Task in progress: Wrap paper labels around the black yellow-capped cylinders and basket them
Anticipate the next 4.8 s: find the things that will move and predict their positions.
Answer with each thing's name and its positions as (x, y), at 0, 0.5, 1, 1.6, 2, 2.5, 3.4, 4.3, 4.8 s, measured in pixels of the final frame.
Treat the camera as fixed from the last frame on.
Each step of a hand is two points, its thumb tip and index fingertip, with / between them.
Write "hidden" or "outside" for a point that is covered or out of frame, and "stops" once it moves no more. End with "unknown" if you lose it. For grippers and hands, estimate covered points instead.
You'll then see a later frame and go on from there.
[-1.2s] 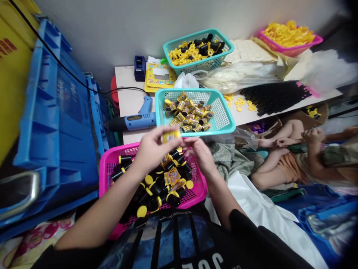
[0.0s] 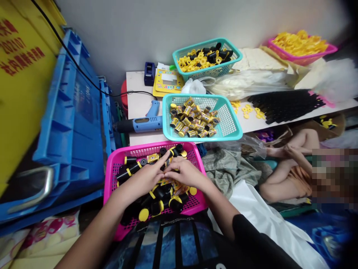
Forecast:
black yellow-capped cylinder: hidden (180, 163) (177, 162) (172, 163) (168, 164) (164, 166) hidden hidden hidden
yellow printed label sleeve: hidden (168, 168) (164, 165) (159, 166) (161, 165) (160, 167) hidden hidden hidden
left hand: (164, 174)/(171, 156) (168, 170)/(163, 152) (164, 162)/(162, 160) (156, 160)/(160, 162) (159, 162)/(163, 162) (168, 169)/(164, 161) (160, 155)/(160, 149) (164, 165)/(160, 158) (156, 159)/(157, 157)
right hand: (165, 177)/(165, 175) (168, 163)/(174, 168) (168, 162)/(173, 165) (176, 162)/(174, 155) (172, 161)/(172, 157) (171, 169)/(170, 157) (191, 136)/(194, 127) (167, 161)/(167, 169) (188, 173)/(186, 171)

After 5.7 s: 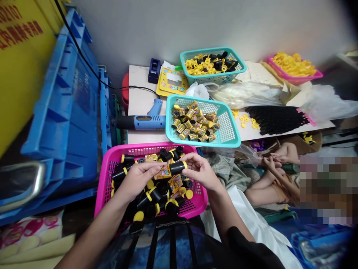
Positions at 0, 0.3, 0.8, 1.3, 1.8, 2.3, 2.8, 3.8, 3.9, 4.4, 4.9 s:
black yellow-capped cylinder: (177, 167) (169, 171) (167, 172) (169, 172) (173, 182) (212, 117) (185, 149) (181, 155) (180, 154) hidden hidden
yellow printed label sleeve: (162, 172) (163, 172) (163, 172) (167, 172) (171, 181) (176, 165) (182, 148) (179, 154) (177, 152) hidden hidden
left hand: (163, 166)/(166, 164) (168, 171)/(170, 164) (173, 177)/(171, 166) (175, 177)/(174, 163) (180, 192)/(180, 178) (187, 138)/(183, 123) (192, 153)/(180, 137) (187, 158)/(178, 133) (186, 155)/(178, 130) (154, 162)/(154, 162) (176, 182)/(172, 179)
right hand: (182, 173)/(181, 162) (175, 178)/(174, 166) (176, 169)/(165, 164) (181, 169)/(166, 159) (183, 187)/(168, 169) (210, 115)/(210, 111) (179, 155)/(179, 147) (173, 157)/(171, 150) (172, 157)/(171, 148) (184, 153)/(189, 155) (172, 172)/(177, 174)

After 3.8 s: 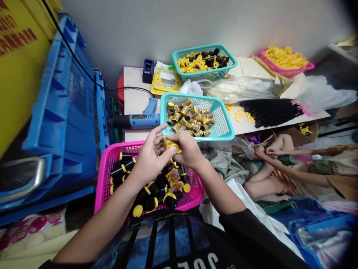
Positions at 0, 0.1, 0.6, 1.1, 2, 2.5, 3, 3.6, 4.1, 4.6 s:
black yellow-capped cylinder: hidden hidden hidden hidden (171, 161) (169, 159) (166, 158) (159, 165) (158, 168) (197, 115)
yellow printed label sleeve: hidden hidden hidden hidden (160, 161) (156, 163) (156, 160) (155, 166) (155, 168) (194, 116)
left hand: (177, 148)/(168, 126) (176, 145)/(169, 124) (149, 157)/(150, 157) (173, 176)/(169, 173) (162, 163)/(156, 159) (156, 160)/(159, 160) (153, 159)/(158, 154) (166, 168)/(164, 160) (165, 173)/(164, 163) (159, 157)/(159, 143)
right hand: (165, 150)/(164, 143) (164, 150)/(163, 142) (178, 147)/(184, 150) (168, 167)/(174, 169) (167, 158)/(169, 159) (172, 159)/(171, 153) (168, 158)/(169, 154) (167, 160)/(159, 154) (165, 164)/(155, 159) (193, 126)/(202, 112)

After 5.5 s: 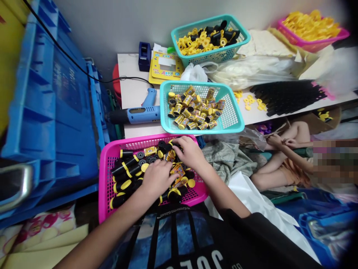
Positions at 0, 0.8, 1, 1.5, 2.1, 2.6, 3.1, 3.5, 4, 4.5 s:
black yellow-capped cylinder: hidden hidden hidden (172, 145) (164, 158) (158, 163) (159, 164) (165, 142) hidden hidden
yellow printed label sleeve: hidden (165, 156) (154, 157) (156, 157) (155, 160) (154, 164) (156, 165) (162, 143) hidden hidden
left hand: (176, 172)/(170, 171) (165, 163)/(159, 156) (154, 158)/(149, 154) (153, 157)/(153, 155) (154, 157)/(157, 153) (164, 168)/(162, 158) (166, 168)/(164, 159) (163, 156)/(156, 134) (159, 153)/(162, 153) (168, 157)/(168, 148)
right hand: (174, 146)/(171, 143) (167, 156)/(169, 147) (172, 148)/(165, 141) (173, 149)/(172, 141) (165, 165)/(164, 151) (167, 156)/(154, 155) (166, 159)/(158, 157) (169, 143)/(168, 136) (168, 159)/(170, 158) (171, 150)/(170, 155)

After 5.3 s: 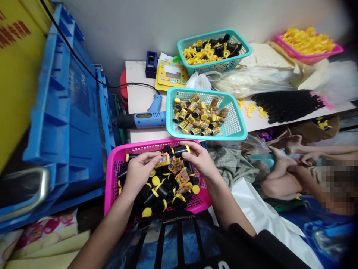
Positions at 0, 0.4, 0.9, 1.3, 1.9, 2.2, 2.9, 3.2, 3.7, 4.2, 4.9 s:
black yellow-capped cylinder: (181, 151) (176, 159) (168, 162) (166, 165) hidden hidden hidden hidden hidden hidden hidden
black yellow-capped cylinder: hidden hidden hidden hidden hidden hidden hidden hidden hidden (167, 154) (163, 161)
yellow printed label sleeve: hidden hidden hidden hidden (177, 166) (175, 164) (156, 158) (147, 157) (138, 158) (144, 161) (152, 163)
left hand: (163, 157)/(160, 155) (161, 157)/(160, 155) (171, 167)/(167, 157) (174, 171)/(170, 160) (150, 148)/(149, 143) (151, 151)/(151, 148) (160, 160)/(154, 145) (145, 152)/(141, 145) (135, 153)/(137, 152) (141, 159)/(143, 157) (153, 165)/(155, 157)
right hand: (181, 154)/(180, 144) (178, 158)/(178, 154) (173, 169)/(172, 156) (174, 159)/(160, 156) (191, 135)/(190, 136) (178, 162)/(179, 161) (158, 158)/(156, 145) (151, 156)/(152, 143) (153, 173)/(146, 172) (168, 158)/(168, 149) (166, 163)/(165, 156)

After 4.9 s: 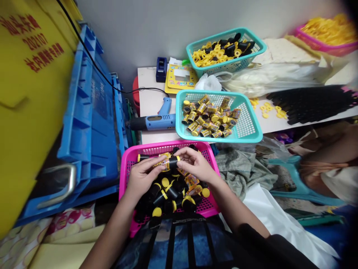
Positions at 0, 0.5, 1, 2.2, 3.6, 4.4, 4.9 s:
black yellow-capped cylinder: hidden hidden hidden hidden (176, 160) (172, 173) (173, 177)
yellow printed label sleeve: hidden hidden hidden (182, 156) (162, 161) (166, 173) (169, 178)
left hand: (163, 165)/(165, 158) (174, 172)/(171, 161) (169, 168)/(170, 158) (182, 159)/(179, 152) (157, 158)/(159, 155) (177, 177)/(176, 168) (181, 183)/(178, 175)
right hand: (176, 164)/(175, 158) (175, 165)/(165, 158) (176, 175)/(170, 155) (184, 161)/(177, 144) (174, 171)/(176, 156) (181, 172)/(160, 159) (182, 178)/(164, 164)

